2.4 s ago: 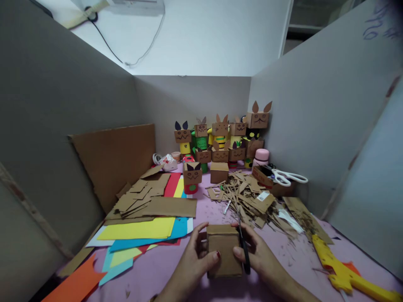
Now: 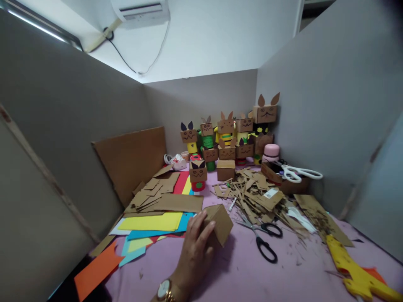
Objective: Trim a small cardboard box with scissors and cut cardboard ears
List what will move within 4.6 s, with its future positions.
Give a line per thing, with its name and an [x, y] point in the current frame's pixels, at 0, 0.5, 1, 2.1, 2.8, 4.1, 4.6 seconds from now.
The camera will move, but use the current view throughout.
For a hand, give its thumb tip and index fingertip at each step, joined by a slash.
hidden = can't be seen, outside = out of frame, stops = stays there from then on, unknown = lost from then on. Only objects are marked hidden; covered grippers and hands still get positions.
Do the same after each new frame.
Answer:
small plain cardboard box: [217, 224] [202, 218] [220, 216] [216, 212] stops
left hand: [204, 242]/[214, 224] [193, 219]/[186, 205] [213, 232]/[207, 205] [206, 228]/[202, 203] [204, 224]/[200, 203] [208, 228]/[202, 205] [208, 235]/[203, 209]

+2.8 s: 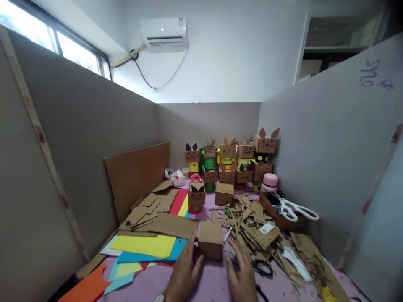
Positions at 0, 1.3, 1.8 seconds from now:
left hand: [200, 254]/[198, 230] [203, 259]/[199, 232] [202, 267]/[200, 237]
right hand: [229, 256]/[227, 241] [225, 269]/[223, 246] [227, 273]/[226, 252]

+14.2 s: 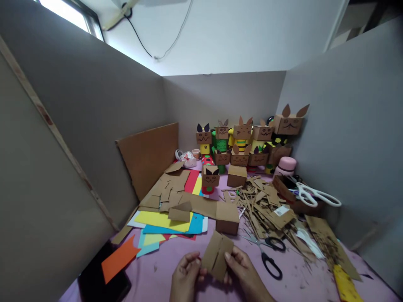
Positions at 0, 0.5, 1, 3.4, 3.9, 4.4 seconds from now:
small plain cardboard box: [227, 217] [227, 217] [227, 217] [221, 199] [216, 201] [216, 201]
slit cardboard piece: [217, 255] [222, 262] [237, 250] hidden hidden [234, 240]
left hand: [204, 258]/[197, 255] [212, 268]/[205, 267] [236, 255]/[228, 259] unknown
right hand: [223, 252]/[217, 256] [223, 257]/[217, 252] [239, 245]/[232, 240] [219, 208]/[226, 183] [233, 207]/[231, 200] [241, 224]/[238, 235]

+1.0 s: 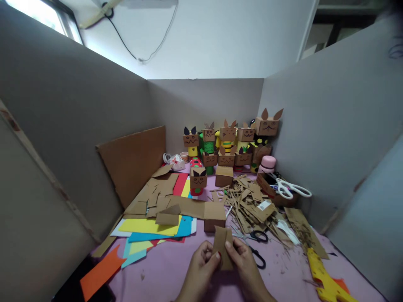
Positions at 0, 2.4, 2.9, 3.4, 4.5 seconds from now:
small plain cardboard box: [215, 216] [209, 200] [204, 202] stops
slit cardboard piece: [223, 247] hidden hidden [221, 238] [216, 233]
right hand: [225, 242]/[219, 239] [207, 209]/[213, 185] [219, 207]/[219, 200] [227, 222]/[225, 234] [280, 183]/[283, 180]

